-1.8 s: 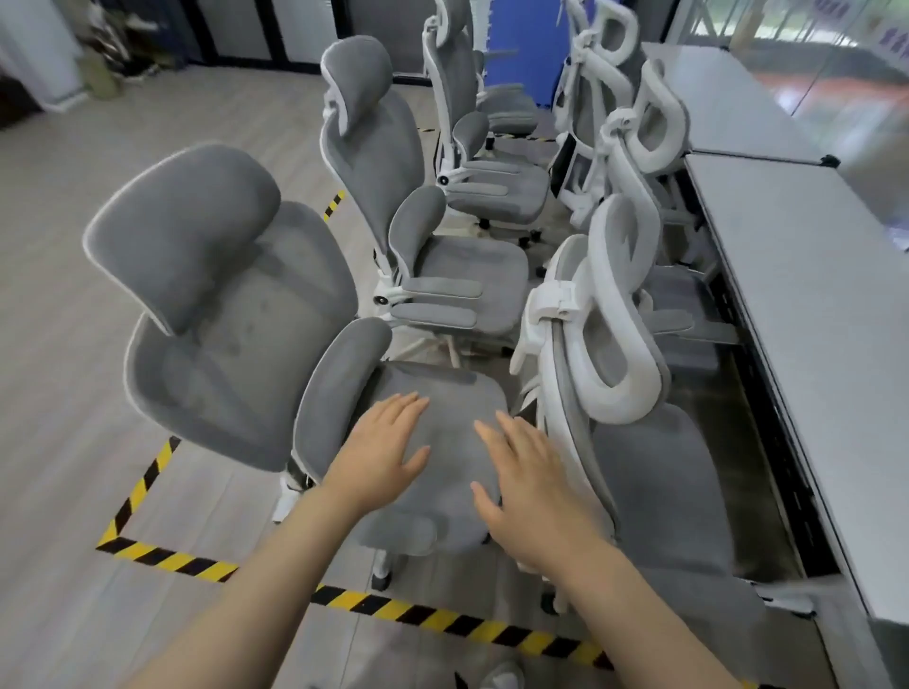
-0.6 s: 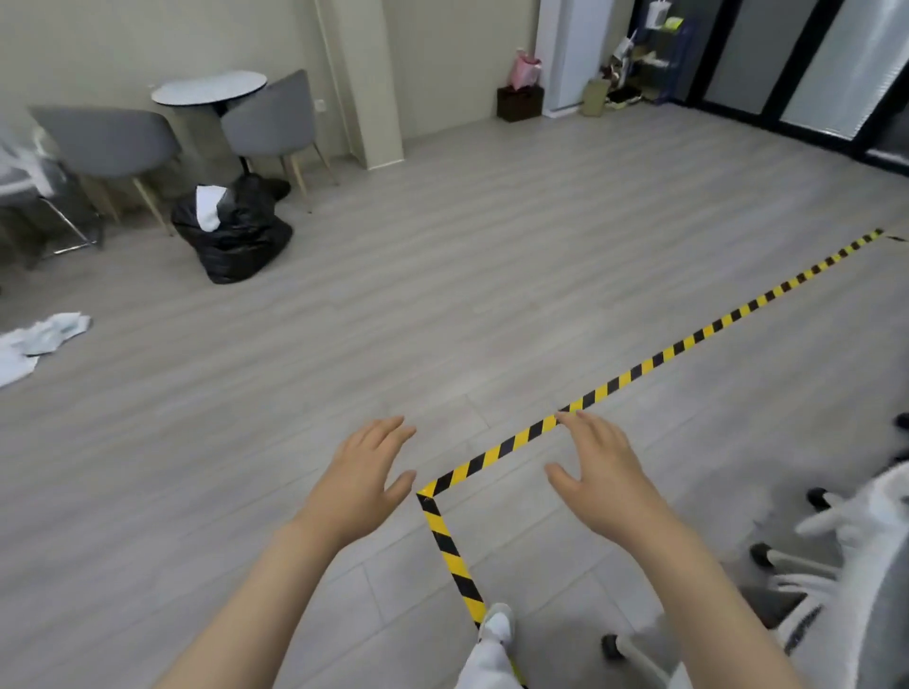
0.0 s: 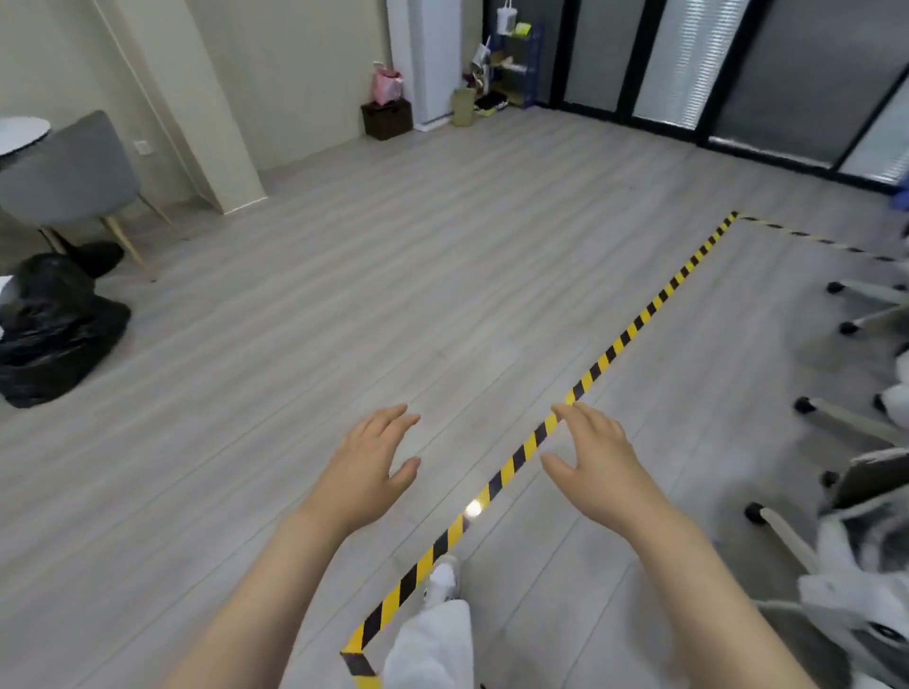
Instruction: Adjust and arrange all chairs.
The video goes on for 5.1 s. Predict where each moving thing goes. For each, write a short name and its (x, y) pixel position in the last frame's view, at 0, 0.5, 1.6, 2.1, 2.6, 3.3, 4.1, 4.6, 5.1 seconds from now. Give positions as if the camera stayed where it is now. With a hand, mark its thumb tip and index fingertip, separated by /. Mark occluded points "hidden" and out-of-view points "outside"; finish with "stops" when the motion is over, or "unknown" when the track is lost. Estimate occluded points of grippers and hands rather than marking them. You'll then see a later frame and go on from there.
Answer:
left hand: (416, 455)/(414, 412) (595, 299)/(603, 284) outside outside outside outside outside outside outside
right hand: (549, 448)/(556, 401) (718, 349)/(745, 327) outside outside outside outside outside outside outside

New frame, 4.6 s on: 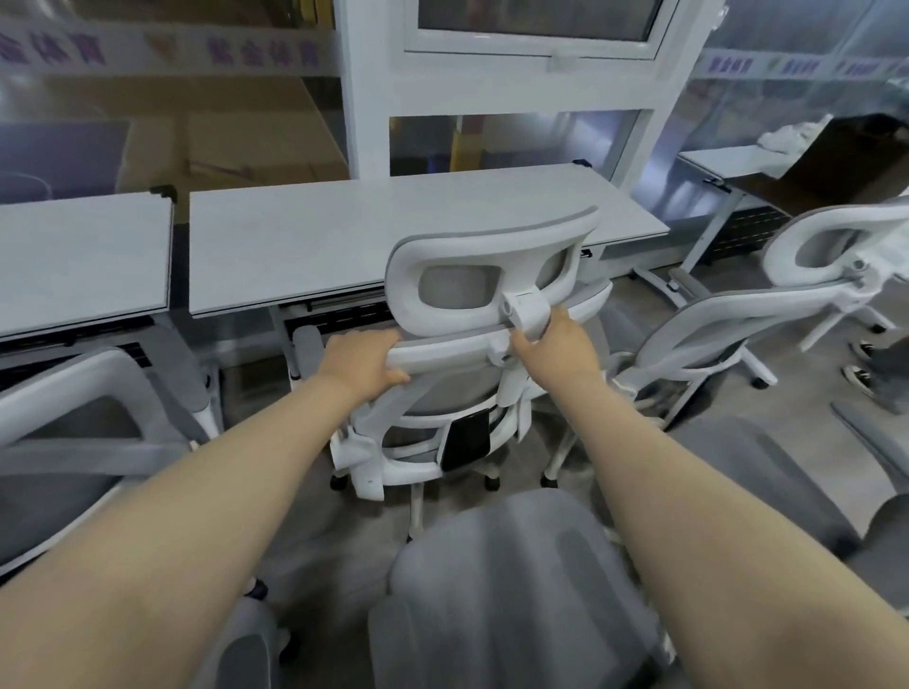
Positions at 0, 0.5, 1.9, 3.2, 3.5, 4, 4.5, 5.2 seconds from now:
white and grey mesh office chair: (454, 384) (454, 400) (449, 400) (426, 387) stops
white and grey mesh office chair: (525, 611) (525, 611) (525, 611) (525, 611) outside outside outside outside
left hand: (411, 372)/(402, 346) (401, 414)/(398, 381) (410, 499)/(395, 417) unknown
right hand: (517, 327)/(544, 323) (520, 366)/(552, 365) (576, 497)/(582, 461) unknown

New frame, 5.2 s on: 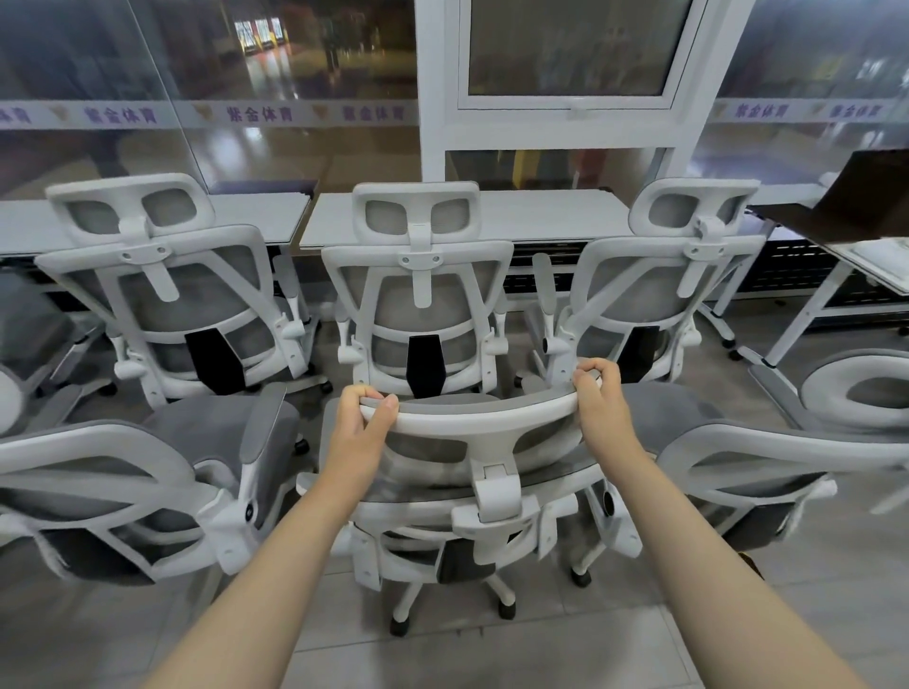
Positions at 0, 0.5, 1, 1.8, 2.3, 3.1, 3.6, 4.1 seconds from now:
white and grey mesh office chair: (462, 497) (184, 339) stops
left hand: (392, 399)/(387, 404) (381, 402)/(377, 378) (230, 480)/(225, 436) outside outside outside outside outside
right hand: (577, 372)/(575, 370) (512, 384)/(520, 341) (255, 478)/(253, 420) outside outside outside outside outside/(19, 244)

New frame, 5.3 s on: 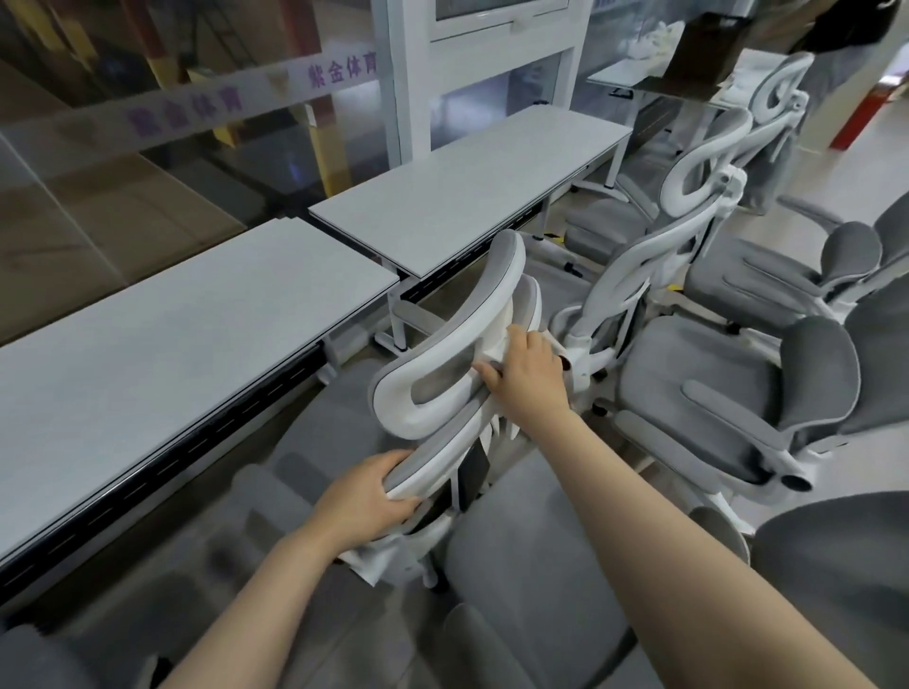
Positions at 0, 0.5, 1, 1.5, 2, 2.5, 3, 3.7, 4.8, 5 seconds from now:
white and grey mesh office chair: (433, 433) (427, 457) (447, 470) (453, 467) (443, 468) (458, 477) stops
white and grey mesh office chair: (668, 597) (668, 597) (668, 597) (668, 597) (668, 597) (668, 597) (668, 597) outside outside outside
left hand: (421, 497)/(423, 452) (403, 516)/(401, 469) (427, 529)/(419, 477) (436, 528)/(432, 478) (432, 525)/(427, 470) (456, 544)/(450, 481) outside/(794, 659) outside outside outside
right hand: (476, 359)/(512, 334) (478, 382)/(515, 360) (507, 398)/(544, 377) (515, 398)/(548, 381) (519, 399)/(550, 366) (607, 528)/(623, 461) outside outside outside outside

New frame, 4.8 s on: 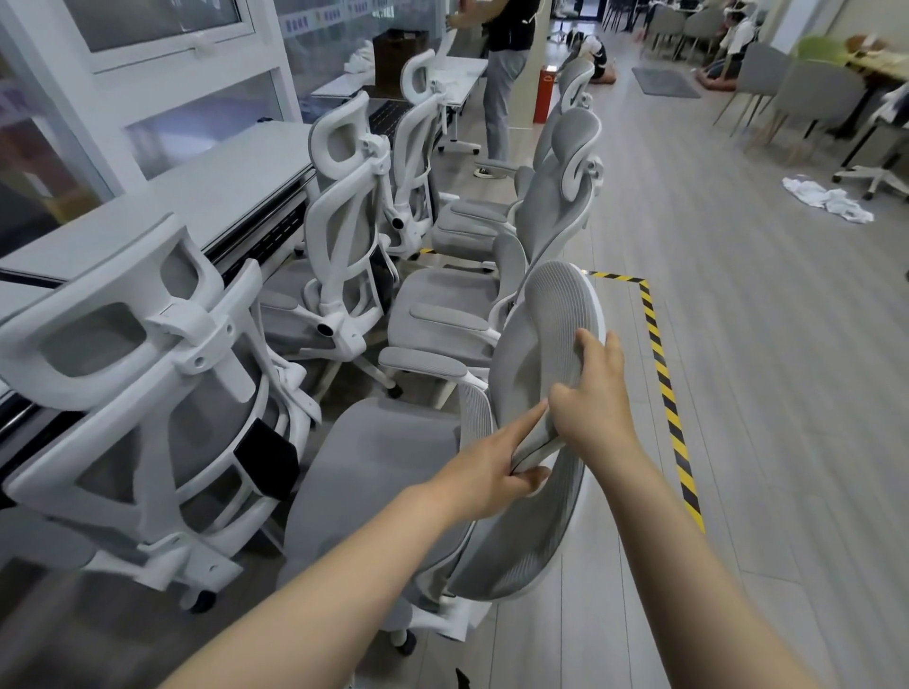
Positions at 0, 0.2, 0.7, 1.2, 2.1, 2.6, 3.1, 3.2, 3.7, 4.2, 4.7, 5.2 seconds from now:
white and grey mesh office chair: (469, 483) (472, 484) (470, 478) (383, 477) stops
left hand: (545, 470)/(550, 399) (549, 468)/(555, 397) (545, 459)/(556, 387) (487, 466)/(494, 398) (80, 596)/(57, 571) outside outside outside unknown
right hand: (561, 387)/(581, 330) (565, 390)/(585, 330) (560, 385)/(578, 326) (489, 362)/(505, 309) (89, 541)/(81, 522) outside outside outside outside outside outside outside

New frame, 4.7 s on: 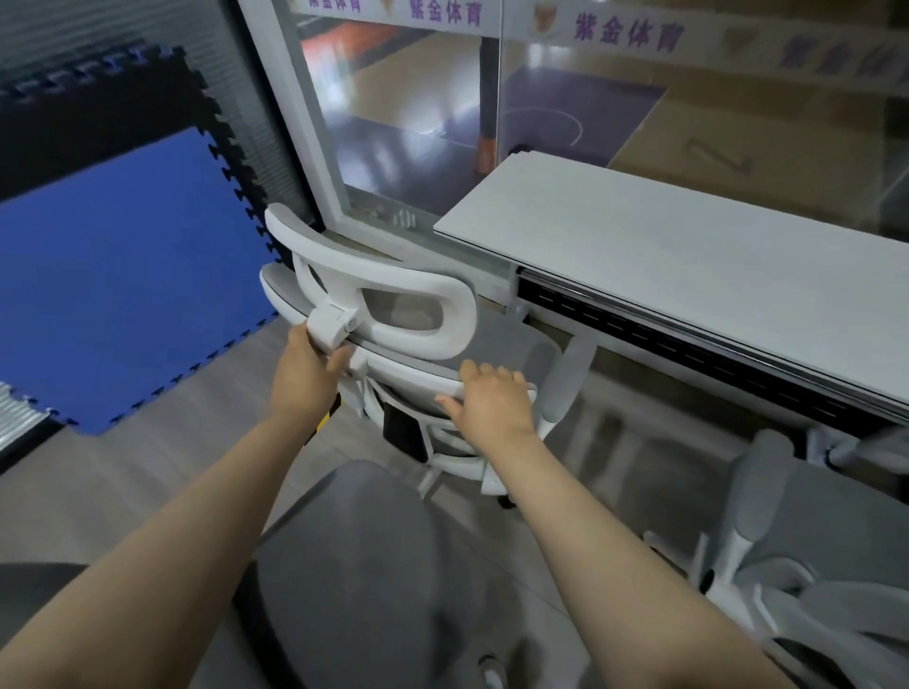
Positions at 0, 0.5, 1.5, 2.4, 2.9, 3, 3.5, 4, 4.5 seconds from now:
white and grey mesh office chair: (419, 376) (444, 396) (483, 417) stops
white and grey mesh office chair: (320, 597) (320, 597) (320, 597) (320, 597) (320, 597) (320, 597) (320, 597) outside outside
left hand: (349, 344)/(323, 333) (391, 384)/(356, 374) (433, 417)/(396, 394) (412, 490)/(398, 444) outside/(381, 634) outside/(360, 679) outside outside outside
right hand: (442, 391)/(470, 380) (491, 428)/(522, 417) (537, 473)/(570, 459) (543, 547)/(584, 485) outside outside outside outside outside

